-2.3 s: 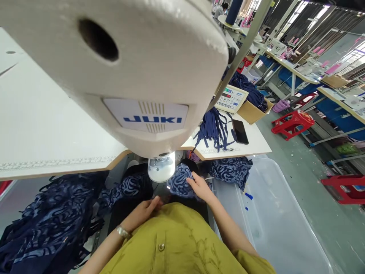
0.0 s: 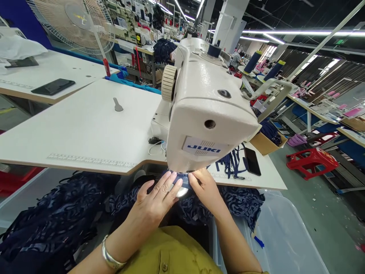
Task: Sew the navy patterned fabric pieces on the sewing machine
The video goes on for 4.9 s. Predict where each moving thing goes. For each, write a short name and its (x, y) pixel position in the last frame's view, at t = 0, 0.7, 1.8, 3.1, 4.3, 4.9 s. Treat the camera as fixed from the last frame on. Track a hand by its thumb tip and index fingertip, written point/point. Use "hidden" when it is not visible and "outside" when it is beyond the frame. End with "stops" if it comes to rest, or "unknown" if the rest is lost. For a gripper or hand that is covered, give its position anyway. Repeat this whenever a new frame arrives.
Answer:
left hand: (177, 196)/(183, 182) (173, 197)/(182, 182) (175, 196)/(178, 179) (167, 203)/(184, 193) (168, 199)/(180, 181) (168, 198)/(185, 183)
right hand: (190, 175)/(187, 181) (191, 174)/(187, 181) (191, 174)/(189, 184) (183, 178)/(185, 180) (190, 171)/(190, 172) (217, 150)/(219, 149)

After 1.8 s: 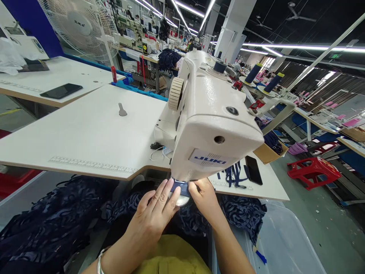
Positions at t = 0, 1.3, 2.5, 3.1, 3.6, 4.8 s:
navy patterned fabric garment: (186, 212) (182, 214) (186, 208) (194, 210) (187, 214) (190, 214)
thin navy strap: hidden hidden hidden hidden (227, 166) (199, 178)
left hand: (177, 204)/(181, 187) (169, 212)/(186, 202) (170, 207)/(182, 189) (170, 206)/(187, 191) (167, 211)/(176, 209) (176, 213)/(191, 206)
right hand: (193, 182)/(191, 193) (185, 186)/(186, 188) (192, 179)/(192, 180) (218, 158)/(221, 156) (229, 166)/(230, 174) (191, 184)/(192, 186)

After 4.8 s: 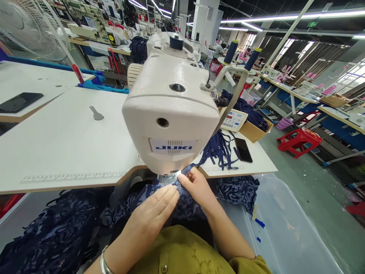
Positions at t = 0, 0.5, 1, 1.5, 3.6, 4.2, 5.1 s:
left hand: (166, 207)/(180, 197) (164, 207)/(180, 196) (165, 207)/(180, 194) (175, 198)/(179, 184) (176, 195)/(178, 182) (177, 195)/(178, 181) unknown

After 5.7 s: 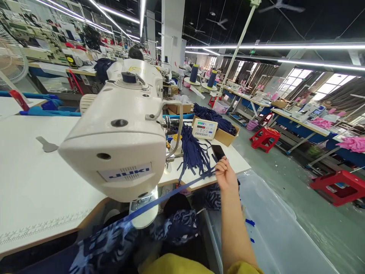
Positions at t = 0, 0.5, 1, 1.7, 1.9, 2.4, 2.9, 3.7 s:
navy patterned fabric garment: hidden (140, 250) (141, 250) (138, 252) (139, 251) (140, 250) (146, 246) (146, 253)
thin navy strap: (171, 193) (145, 223) (147, 224) (145, 234) (149, 233) (155, 234) (157, 213) (176, 226)
right hand: (224, 156)/(225, 158) (153, 223)/(151, 221) (149, 228)/(150, 227) (146, 237)/(146, 240) (151, 226)/(151, 227) (156, 218)/(154, 222) (162, 215)/(161, 212) (155, 237)/(156, 243)

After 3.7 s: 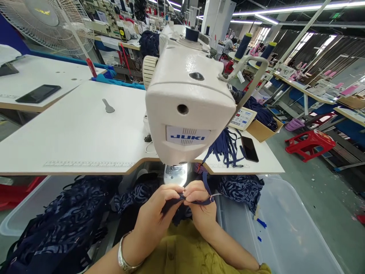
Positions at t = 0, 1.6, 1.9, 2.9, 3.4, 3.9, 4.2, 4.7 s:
navy patterned fabric garment: (178, 209) (184, 191) (186, 193) (187, 194) (185, 198) (175, 195) (186, 195) (187, 202)
left hand: (176, 200)/(179, 200) (173, 191)/(184, 181) (178, 186)/(184, 175) (178, 184)/(180, 172) (179, 185)/(181, 171) (170, 197)/(180, 191) (139, 200)/(146, 201) (178, 200)/(177, 203)
right hand: (185, 199)/(187, 204) (187, 164)/(187, 166) (185, 160)/(182, 162) (182, 159)/(178, 157) (191, 165)/(189, 167) (166, 206)/(167, 204) (200, 185)/(199, 192) (190, 183)/(189, 194)

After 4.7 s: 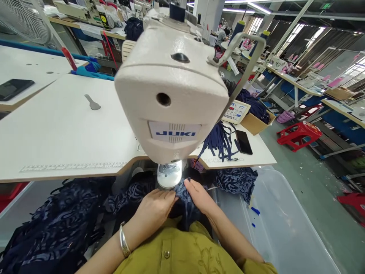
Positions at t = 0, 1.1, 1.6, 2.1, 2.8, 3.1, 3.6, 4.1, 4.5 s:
navy patterned fabric garment: (182, 199) (170, 209) (176, 188) (178, 188) (180, 186) (181, 186) (179, 186) (179, 186) (174, 187)
left hand: (173, 198)/(172, 202) (168, 200)/(168, 202) (159, 186)/(178, 176) (159, 183)/(172, 171) (162, 182)/(173, 168) (162, 183)/(173, 169) (160, 182)/(170, 170) (165, 180)/(175, 170) (158, 189)/(174, 174)
right hand: (185, 181)/(184, 192) (173, 195)/(166, 193) (181, 162)/(181, 162) (182, 158)/(178, 156) (181, 159)/(177, 160) (182, 160)/(177, 160) (181, 159)/(175, 158) (182, 159)/(180, 160) (180, 165)/(181, 165)

